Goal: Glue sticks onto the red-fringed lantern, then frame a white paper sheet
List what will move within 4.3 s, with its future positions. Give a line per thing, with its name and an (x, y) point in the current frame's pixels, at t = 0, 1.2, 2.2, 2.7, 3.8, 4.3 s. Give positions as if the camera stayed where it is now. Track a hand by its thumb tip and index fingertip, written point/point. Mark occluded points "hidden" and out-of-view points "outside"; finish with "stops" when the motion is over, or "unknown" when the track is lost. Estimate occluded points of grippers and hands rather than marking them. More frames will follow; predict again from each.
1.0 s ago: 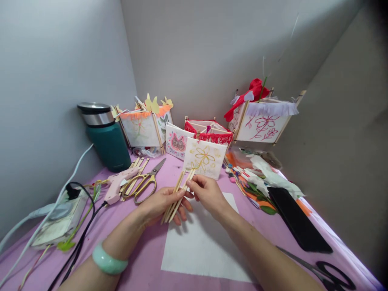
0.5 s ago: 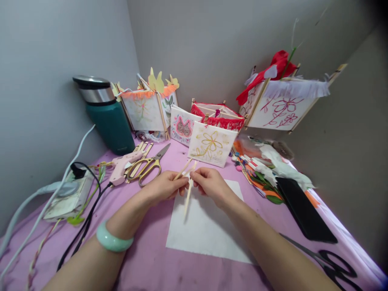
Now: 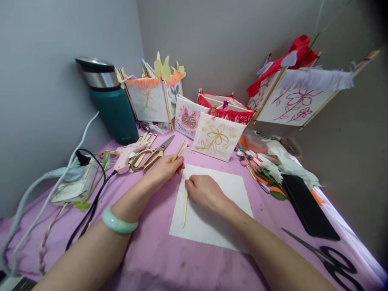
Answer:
wooden stick: hidden (186, 161) (184, 159) (196, 160) (200, 174) hidden
wooden stick: (176, 156) (176, 159) (175, 158) (183, 161) (183, 166) (185, 167)
left hand: (185, 158)/(183, 167) (184, 163)/(185, 168) (183, 161)/(184, 166) (197, 163)/(194, 170) (190, 176)/(188, 173) (191, 178)/(189, 173)
right hand: (189, 180)/(189, 190) (189, 181)/(190, 188) (186, 183)/(190, 187) (199, 157)/(196, 162) (205, 174)/(202, 176) (228, 161)/(224, 163)

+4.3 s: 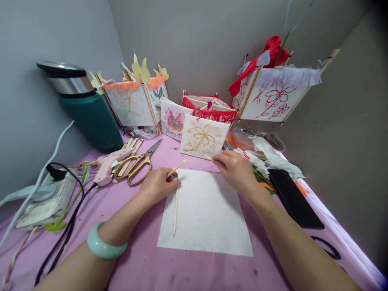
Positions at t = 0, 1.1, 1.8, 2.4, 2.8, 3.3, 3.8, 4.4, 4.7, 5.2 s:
wooden stick: hidden (189, 178) (188, 179) (193, 180) (197, 180) (201, 181) stops
wooden stick: hidden hidden (177, 172) (184, 174) (186, 178) (200, 167) (204, 222) (199, 236) stops
wooden stick: (172, 171) (173, 173) (172, 176) (176, 179) (177, 181) (168, 168) (171, 173) (174, 176) stops
left hand: (179, 182)/(177, 178) (179, 184)/(178, 179) (180, 185)/(178, 179) (185, 180)/(186, 181) (188, 183)/(187, 190) (181, 171)/(181, 180) (183, 178)/(182, 187) stops
right hand: (215, 162)/(212, 164) (190, 177)/(190, 179) (190, 178)/(188, 179) (192, 173)/(187, 168) (196, 171)/(193, 168) (211, 171)/(208, 164) (212, 219)/(206, 223) (207, 235)/(206, 244) stops

